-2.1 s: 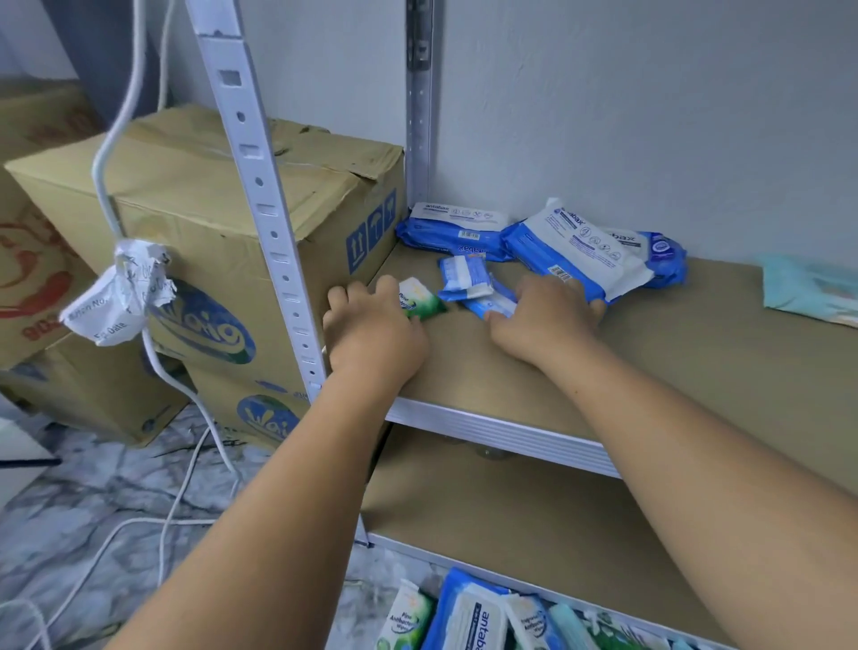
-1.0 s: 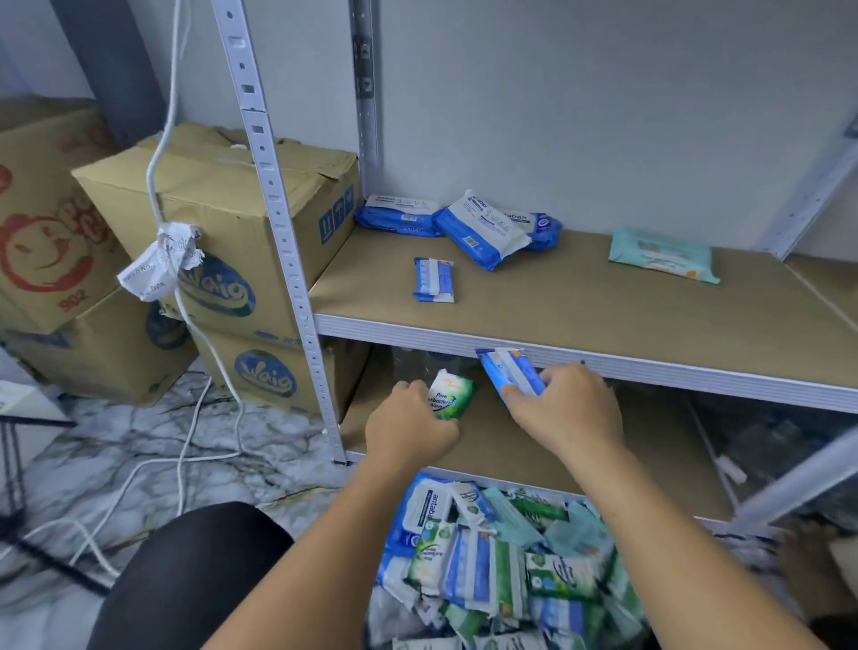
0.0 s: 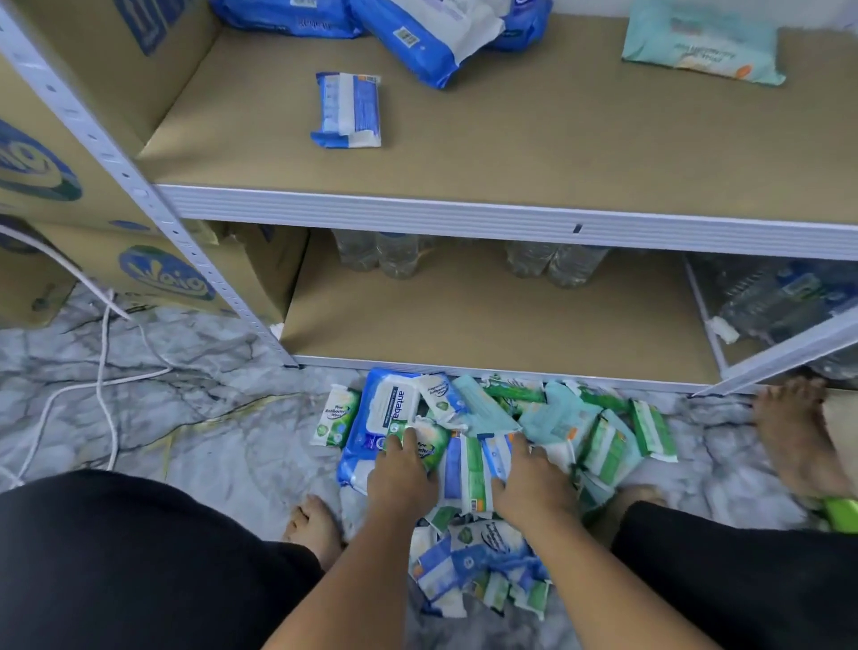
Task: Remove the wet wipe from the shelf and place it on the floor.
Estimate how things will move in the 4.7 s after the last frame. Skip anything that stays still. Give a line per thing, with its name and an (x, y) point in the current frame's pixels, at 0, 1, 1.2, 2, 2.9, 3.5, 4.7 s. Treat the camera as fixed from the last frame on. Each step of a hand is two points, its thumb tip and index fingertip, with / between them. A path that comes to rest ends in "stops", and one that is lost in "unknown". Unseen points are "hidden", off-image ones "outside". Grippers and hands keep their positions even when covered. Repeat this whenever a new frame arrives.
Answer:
small blue wipe pack: (347, 110) (347, 110) (347, 110) (371, 118) (367, 412) (375, 432) hidden
left hand: (433, 469)/(409, 434) (411, 203)/(396, 180) (388, 167)/(365, 137) (365, 138)/(342, 107) (364, 434)/(350, 391) (379, 434)/(363, 415) (551, 152)/(555, 121)
right hand: (496, 471)/(518, 430) (513, 212)/(525, 173) (509, 160)/(526, 128) (506, 131)/(520, 118) (515, 381)/(514, 349) (500, 438)/(506, 426) (665, 132)/(653, 106)

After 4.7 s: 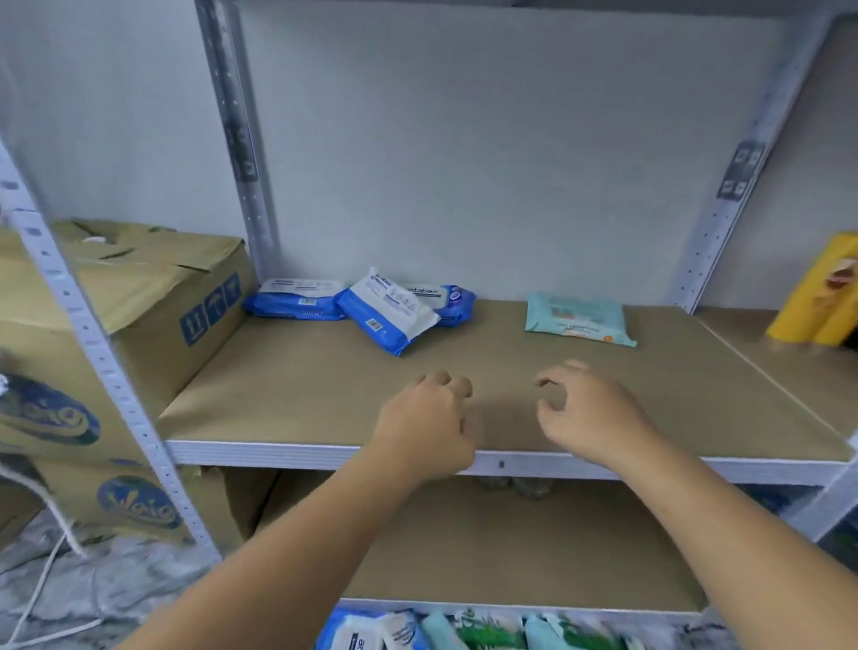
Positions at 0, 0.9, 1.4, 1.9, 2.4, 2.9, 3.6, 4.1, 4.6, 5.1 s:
large blue Antabax wipe pack: (387, 311) (387, 311) (392, 323) (375, 378) (358, 648) outside outside outside stops
teal wipe pack: (579, 319) (528, 337) (507, 344) (523, 415) outside outside outside outside stops
large blue Antabax wipe pack: (438, 303) (438, 303) (438, 303) (438, 303) (438, 303) (438, 303) (438, 303) (438, 303) (438, 303) (420, 302)
left hand: (464, 416)/(467, 392) (444, 330)/(457, 285) (370, 334)/(394, 295) (388, 407)/(369, 361) outside/(346, 553) outside outside (387, 641)/(375, 596) (340, 392)/(340, 359) (322, 320)/(311, 291)
right hand: (539, 401)/(532, 381) (482, 337)/(510, 312) (460, 341)/(496, 316) (463, 415)/(517, 362) (477, 602)/(537, 562) outside outside (464, 646)/(481, 573) (420, 387)/(422, 342) (410, 318)/(421, 297)

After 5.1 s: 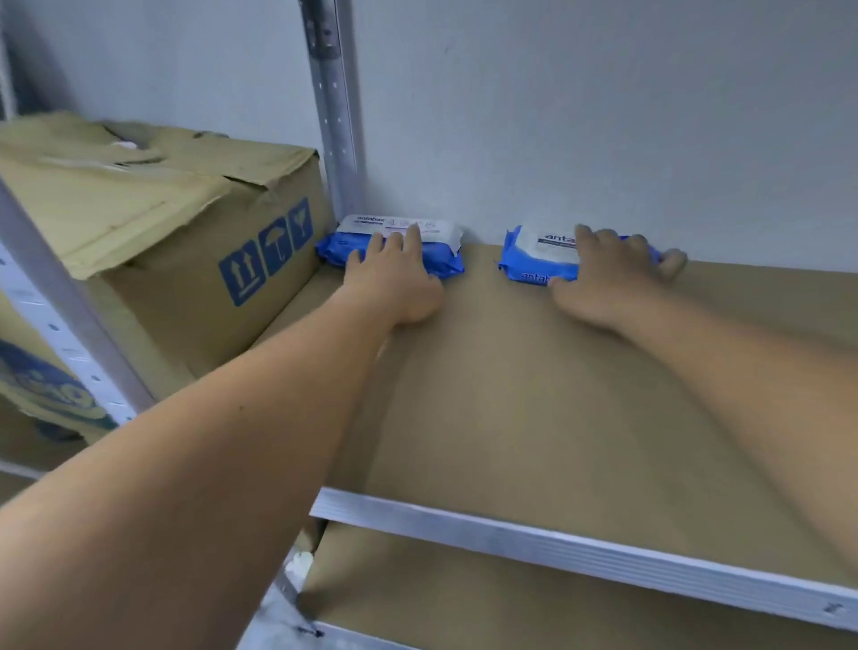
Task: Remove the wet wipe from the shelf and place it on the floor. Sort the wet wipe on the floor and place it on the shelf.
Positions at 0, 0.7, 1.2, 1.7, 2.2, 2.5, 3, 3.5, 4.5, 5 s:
large blue Antabax wipe pack: (391, 245) (447, 345) outside outside outside outside outside outside (401, 594) (399, 558)
large blue Antabax wipe pack: (574, 257) (673, 378) outside outside outside outside outside outside (540, 641) (525, 595)
left hand: (426, 277)/(410, 234) (487, 360)/(441, 247) outside/(658, 643) outside outside outside outside outside (384, 615)/(395, 549) (415, 598)/(411, 555)
right hand: (562, 280)/(576, 249) (629, 386)/(662, 303) unknown

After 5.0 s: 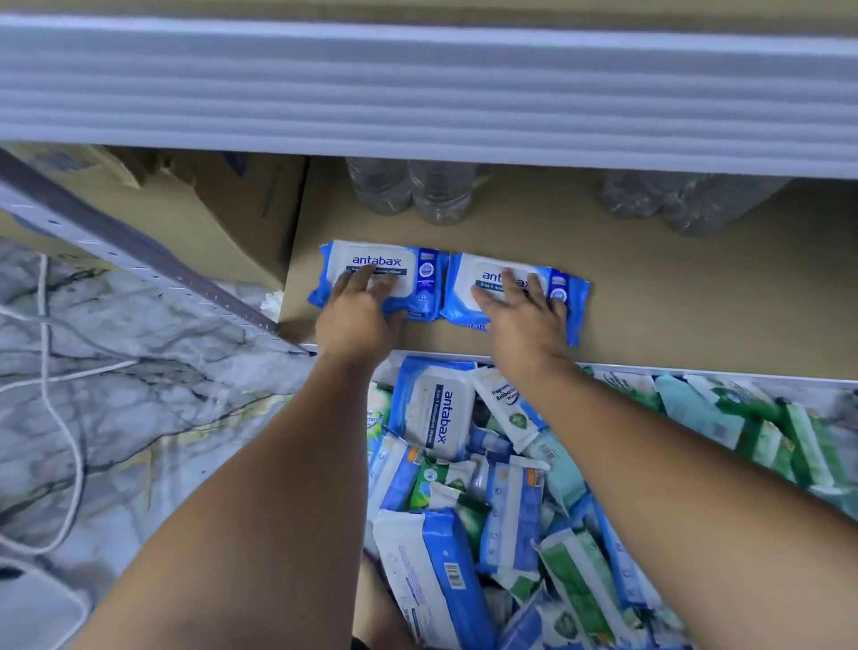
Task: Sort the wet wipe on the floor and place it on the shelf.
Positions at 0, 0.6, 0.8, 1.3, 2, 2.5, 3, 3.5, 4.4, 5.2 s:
teal wipe pack: (842, 583) (842, 583) (842, 583) (842, 583) (798, 605) (789, 578) outside outside (743, 614) (816, 614)
large blue Antabax wipe pack: (378, 279) (374, 244) stops
large blue Antabax wipe pack: (515, 296) (504, 259) stops
teal wipe pack: (556, 466) (556, 466) (556, 466) (556, 466) (556, 466) (593, 421) (641, 461) (711, 538) (572, 531) (564, 537)
left hand: (401, 311)/(391, 275) (396, 273)/(385, 236) (381, 291)/(356, 236) (416, 464)/(370, 444) (572, 516)/(587, 429) (553, 492)/(639, 432) (620, 509)/(658, 408) (677, 590)/(668, 416) (528, 579)/(530, 468) (549, 591)/(533, 468)
right hand: (507, 327)/(478, 281) (490, 284)/(466, 246) (495, 304)/(489, 241) (607, 505)/(608, 456) (817, 592)/(839, 586) (775, 538)/(840, 520) outside outside outside outside/(837, 524)

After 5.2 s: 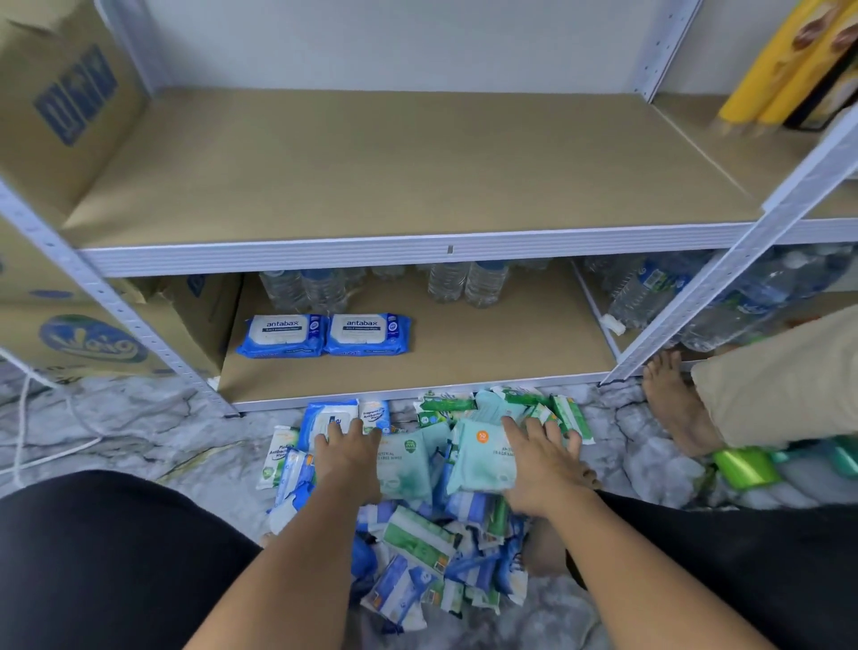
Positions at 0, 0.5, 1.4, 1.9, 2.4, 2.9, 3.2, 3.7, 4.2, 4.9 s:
teal wipe pack: (499, 456) (550, 415) (537, 366) (536, 345) (535, 329) stops
teal wipe pack: (393, 464) (450, 411) (454, 359) (460, 343) (463, 327) stops
left hand: (385, 495)/(375, 431) (451, 438)/(441, 376) (461, 380)/(458, 358) (468, 363)/(464, 344) (471, 345)/(469, 326) (435, 368)/(441, 352) (415, 438)/(408, 431) (435, 435)/(405, 457) (446, 441)/(431, 454) (463, 432)/(425, 446)
right hand: (507, 492)/(508, 414) (557, 439)/(553, 376) (522, 407)/(519, 369) (531, 377)/(516, 348) (525, 352)/(512, 328) (514, 377)/(521, 350) (504, 429)/(511, 403) (469, 409)/(511, 414) (467, 432)/(509, 421) (471, 430)/(513, 409)

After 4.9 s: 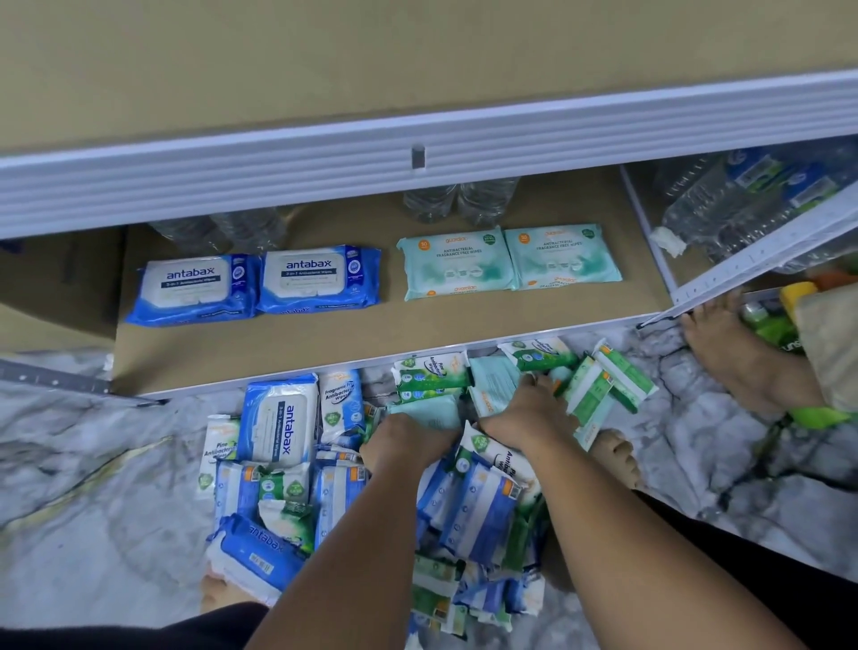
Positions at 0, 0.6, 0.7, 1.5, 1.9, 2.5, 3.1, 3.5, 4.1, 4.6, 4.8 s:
teal wipe pack: (425, 418) (407, 394) (413, 406) (415, 524) (414, 511) (423, 487) (472, 345) (475, 247) (460, 244) stops
teal wipe pack: (499, 387) (559, 454) (558, 474) (531, 543) (513, 512) (513, 487) (620, 349) (589, 241) (575, 242) stops
left hand: (461, 422)/(411, 433) (442, 384)/(379, 368) (427, 403)/(389, 385) (396, 516)/(407, 479) (405, 502)/(382, 453) (456, 535)/(375, 445) (457, 376)/(455, 291) (457, 271)/(464, 208) (471, 277)/(466, 231) (451, 285)/(449, 235) (384, 337)/(378, 304)
right hand: (471, 418)/(529, 378) (565, 436)/(544, 448) (578, 456)/(541, 468) (574, 505)/(561, 466) (515, 494)/(535, 470) (498, 531)/(546, 463) (606, 384)/(619, 322) (603, 267)/(595, 237) (569, 280)/(546, 238) (557, 303)/(550, 240) (507, 356)/(513, 291)

